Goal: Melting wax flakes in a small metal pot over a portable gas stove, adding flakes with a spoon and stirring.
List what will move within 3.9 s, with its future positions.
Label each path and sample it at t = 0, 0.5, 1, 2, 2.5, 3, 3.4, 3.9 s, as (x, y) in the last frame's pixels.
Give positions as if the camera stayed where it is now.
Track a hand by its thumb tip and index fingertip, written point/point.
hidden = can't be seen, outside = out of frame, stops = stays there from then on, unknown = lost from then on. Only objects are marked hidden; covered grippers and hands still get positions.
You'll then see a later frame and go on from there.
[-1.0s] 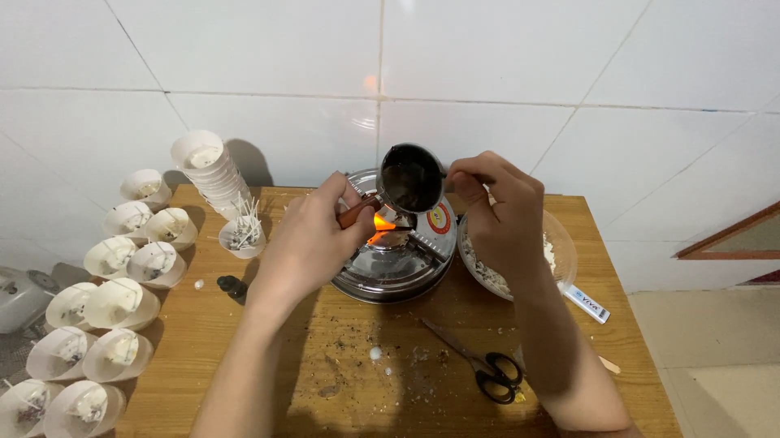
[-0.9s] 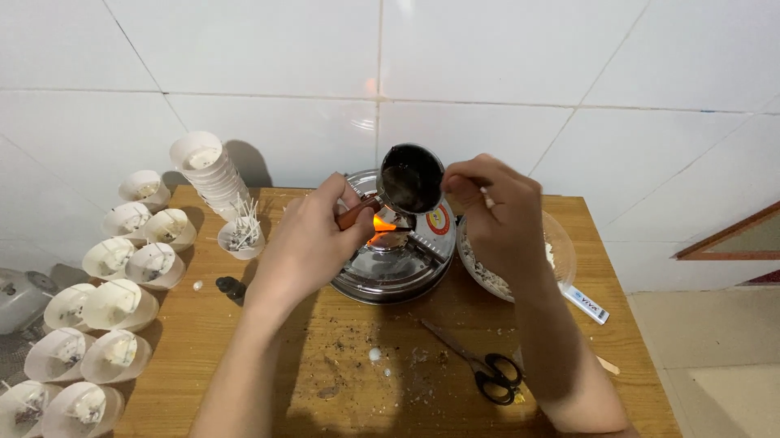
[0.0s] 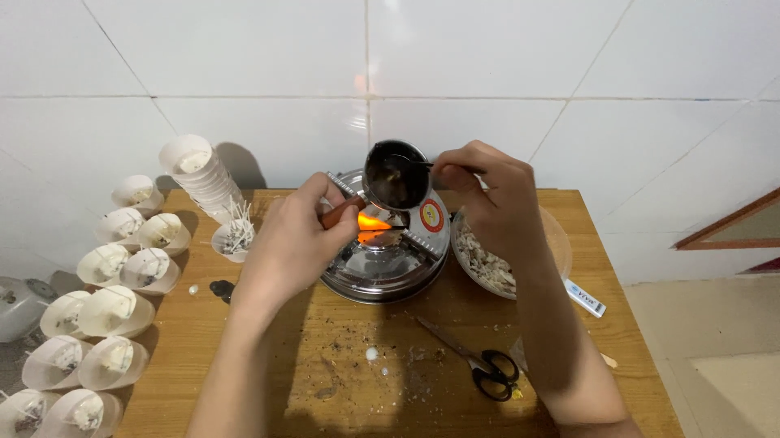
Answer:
small metal pot with wooden handle: (396, 176) (392, 175) (395, 176) (406, 183) (401, 180) (398, 207) (325, 333) (264, 358)
metal spoon: (420, 164) (430, 163) (431, 164) (432, 168) (435, 171) (406, 248) (367, 360) (301, 364)
left hand: (350, 218)/(342, 222) (350, 212)/(341, 219) (351, 216)/(342, 221) (362, 225)/(355, 227) (359, 220)/(350, 222) (352, 250)/(343, 259) (289, 393)/(282, 411) (249, 424)/(250, 427)
right hand: (447, 158)/(432, 171) (457, 158)/(443, 169) (457, 158)/(445, 171) (447, 157)/(435, 172) (457, 152)/(444, 175) (418, 254)/(413, 233) (440, 287)/(410, 266) (182, 215)/(162, 217)

